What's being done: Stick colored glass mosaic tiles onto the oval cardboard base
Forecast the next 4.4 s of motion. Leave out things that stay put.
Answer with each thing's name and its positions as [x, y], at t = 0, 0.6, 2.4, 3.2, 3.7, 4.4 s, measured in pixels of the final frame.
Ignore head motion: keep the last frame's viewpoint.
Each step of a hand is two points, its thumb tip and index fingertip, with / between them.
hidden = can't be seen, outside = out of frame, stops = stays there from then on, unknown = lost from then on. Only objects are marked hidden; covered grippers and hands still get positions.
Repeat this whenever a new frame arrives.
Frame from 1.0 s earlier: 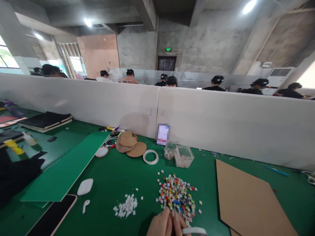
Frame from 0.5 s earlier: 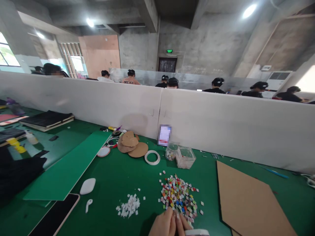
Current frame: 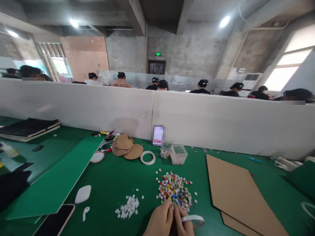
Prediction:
left hand: [172, 207]/[174, 214] [172, 205]/[176, 211] [172, 214]/[174, 223] [171, 208]/[174, 208] [171, 208]/[172, 211] [173, 212]/[175, 214]

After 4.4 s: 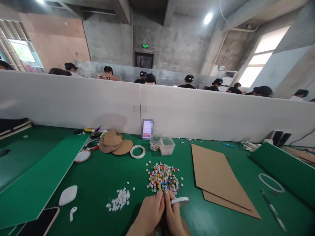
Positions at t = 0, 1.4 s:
right hand: [166, 197]/[164, 191] [163, 194]/[158, 196]

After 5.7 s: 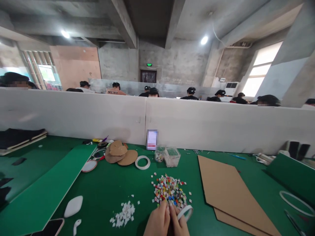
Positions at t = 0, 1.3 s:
left hand: [166, 208]/[171, 211] [167, 211]/[168, 216]

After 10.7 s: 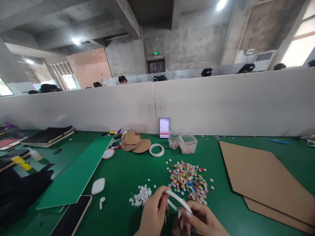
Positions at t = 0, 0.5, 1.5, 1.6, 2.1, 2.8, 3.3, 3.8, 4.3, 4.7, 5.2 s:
white tape roll: [178, 202] [179, 202] [177, 205] [176, 208] stops
left hand: [166, 195]/[170, 191] [172, 199]/[174, 188] [159, 181]/[159, 187] [160, 182]/[159, 191] [163, 185]/[169, 198] [166, 192]/[171, 198] [167, 188]/[169, 200] [166, 189]/[169, 199] [170, 194]/[168, 202] [171, 197]/[171, 204] [167, 193]/[169, 203]

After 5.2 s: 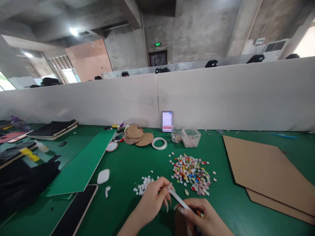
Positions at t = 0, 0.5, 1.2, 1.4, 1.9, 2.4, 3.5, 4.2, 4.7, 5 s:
white tape roll: [179, 199] [180, 202] [199, 190] [204, 187] [206, 193] [206, 193] [212, 195] [211, 192] stops
left hand: [171, 184]/[172, 193] [174, 186]/[170, 188] [147, 152]/[146, 151] [172, 165]/[173, 161] [194, 192]/[189, 179] [192, 190]/[184, 176] [188, 202]/[190, 205] [191, 202]/[190, 206] [195, 201]/[193, 209] [195, 205]/[193, 212]

